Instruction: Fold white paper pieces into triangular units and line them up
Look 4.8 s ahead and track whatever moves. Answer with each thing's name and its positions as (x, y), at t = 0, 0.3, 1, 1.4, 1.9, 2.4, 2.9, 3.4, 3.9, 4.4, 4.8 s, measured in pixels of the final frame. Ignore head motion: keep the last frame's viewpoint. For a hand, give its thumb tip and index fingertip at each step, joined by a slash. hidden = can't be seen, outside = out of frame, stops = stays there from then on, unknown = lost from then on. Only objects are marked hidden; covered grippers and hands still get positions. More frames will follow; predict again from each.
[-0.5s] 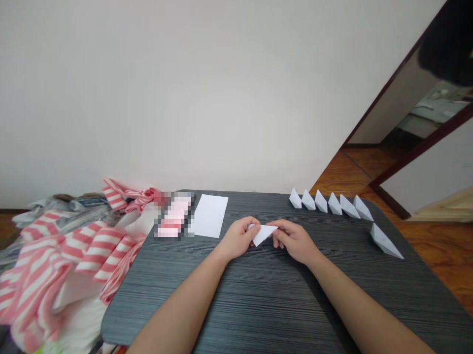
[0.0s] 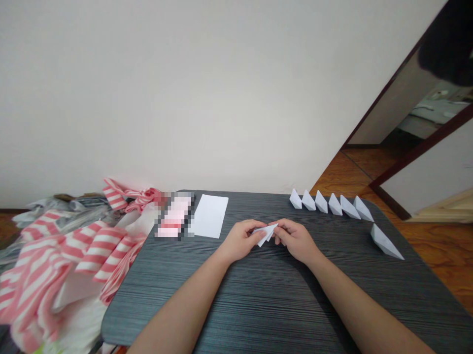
left hand: (266, 232)/(269, 229) (265, 235)/(266, 232) (268, 240)/(265, 241) (265, 234)/(264, 238) (267, 239)/(261, 246) (260, 226)/(263, 233) (256, 221)/(261, 225) (261, 227)/(263, 233) (261, 230)/(265, 233) (264, 231)/(268, 227) (263, 230)/(266, 232)
right hand: (276, 229)/(270, 227) (274, 229)/(271, 233) (271, 229)/(275, 235) (269, 232)/(274, 241) (270, 230)/(270, 237) (272, 230)/(271, 236) (277, 226)/(273, 232) (273, 236)/(267, 224) (273, 237)/(270, 236) (275, 228)/(275, 234) (277, 227)/(275, 230)

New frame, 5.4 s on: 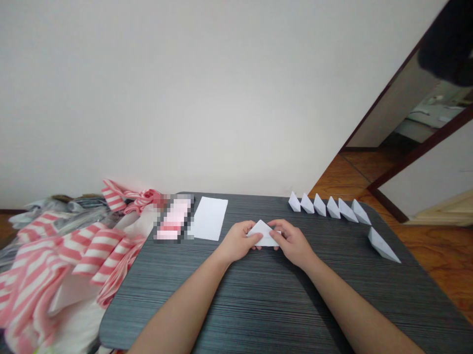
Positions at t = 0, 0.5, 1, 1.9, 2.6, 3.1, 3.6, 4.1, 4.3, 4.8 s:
left hand: (263, 235)/(264, 235) (264, 239)/(265, 240) (263, 238)/(264, 238) (258, 230)/(259, 234) (253, 223)/(255, 227) (253, 222)/(255, 225) (254, 223)/(256, 227) (255, 224)/(257, 228) (256, 225)/(257, 228) (257, 228)/(258, 225)
right hand: (272, 233)/(268, 227) (268, 239)/(269, 246) (268, 239)/(269, 246) (271, 235)/(272, 244) (275, 229)/(272, 236) (277, 227)/(273, 235) (277, 226)/(274, 235) (275, 228)/(276, 237) (275, 228)/(276, 238) (277, 232)/(269, 222)

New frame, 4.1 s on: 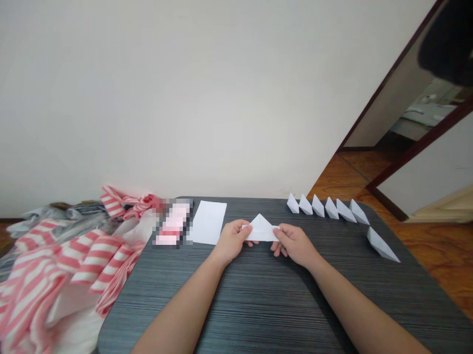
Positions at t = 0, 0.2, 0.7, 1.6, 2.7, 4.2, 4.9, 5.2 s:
folded white paper: (260, 230) (261, 230) (263, 234) (266, 247) (262, 235) (261, 231) stops
left hand: (254, 226)/(256, 230) (254, 228)/(256, 230) (256, 230)/(257, 227) (260, 237)/(261, 241) (258, 232)/(257, 238) (259, 232)/(263, 240) (260, 234)/(263, 237) (262, 238)/(264, 237)
right hand: (274, 230)/(275, 239) (274, 230)/(275, 240) (276, 234)/(268, 224) (268, 240)/(263, 230) (272, 233)/(272, 236) (272, 236)/(273, 246) (272, 236)/(270, 226) (272, 237)/(268, 229)

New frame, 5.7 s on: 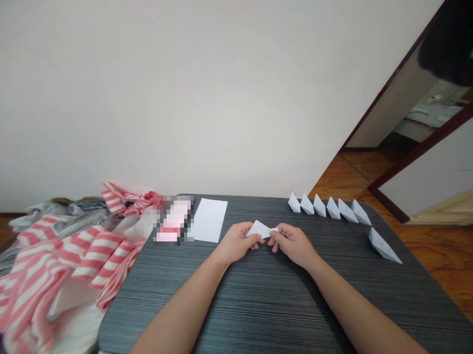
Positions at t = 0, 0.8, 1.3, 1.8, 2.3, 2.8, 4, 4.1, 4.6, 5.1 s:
left hand: (262, 236)/(263, 236) (265, 240)/(266, 242) (263, 237)/(265, 239) (259, 230)/(262, 236) (259, 229)/(262, 234) (260, 230)/(263, 234) (259, 230)/(256, 219) (260, 232)/(256, 221) (258, 230)/(256, 224) (264, 238)/(266, 235)
right hand: (272, 233)/(273, 240) (267, 238)/(268, 246) (269, 235)/(272, 243) (271, 233)/(274, 240) (271, 235)/(271, 240) (272, 234)/(273, 241) (279, 226)/(278, 234) (278, 227)/(278, 237) (276, 233)/(276, 231) (275, 231)/(272, 233)

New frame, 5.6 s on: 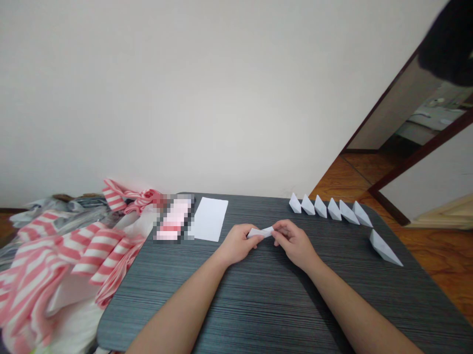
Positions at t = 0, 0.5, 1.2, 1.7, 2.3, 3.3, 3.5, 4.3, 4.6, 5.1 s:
folded white paper: (261, 233) (258, 230) (260, 231) (261, 232) (260, 233) (258, 236) (258, 237) (255, 244) stops
right hand: (274, 233)/(273, 230) (274, 235)/(266, 229) (274, 234)/(267, 236) (275, 233)/(271, 241) (272, 234)/(272, 239) (272, 238)/(273, 246) (271, 237)/(271, 245) (273, 239)/(266, 242) (272, 241)/(265, 246) (270, 239)/(269, 248)

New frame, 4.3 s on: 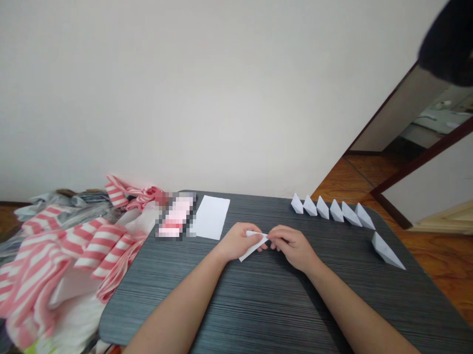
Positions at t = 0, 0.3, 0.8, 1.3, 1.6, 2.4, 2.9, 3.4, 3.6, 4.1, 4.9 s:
folded white paper: (256, 243) (254, 244) (255, 243) (257, 241) (260, 233) (268, 255) (269, 231) (267, 230) (266, 229) (263, 231) (263, 234)
right hand: (274, 238)/(267, 242) (274, 240)/(266, 245) (271, 239)/(270, 247) (270, 241)/(270, 249) (276, 234)/(275, 241) (269, 237)/(272, 245) (285, 225)/(276, 225) (277, 230)/(276, 220) (278, 231)/(279, 224) (276, 232)/(276, 234) (276, 234)/(271, 235)

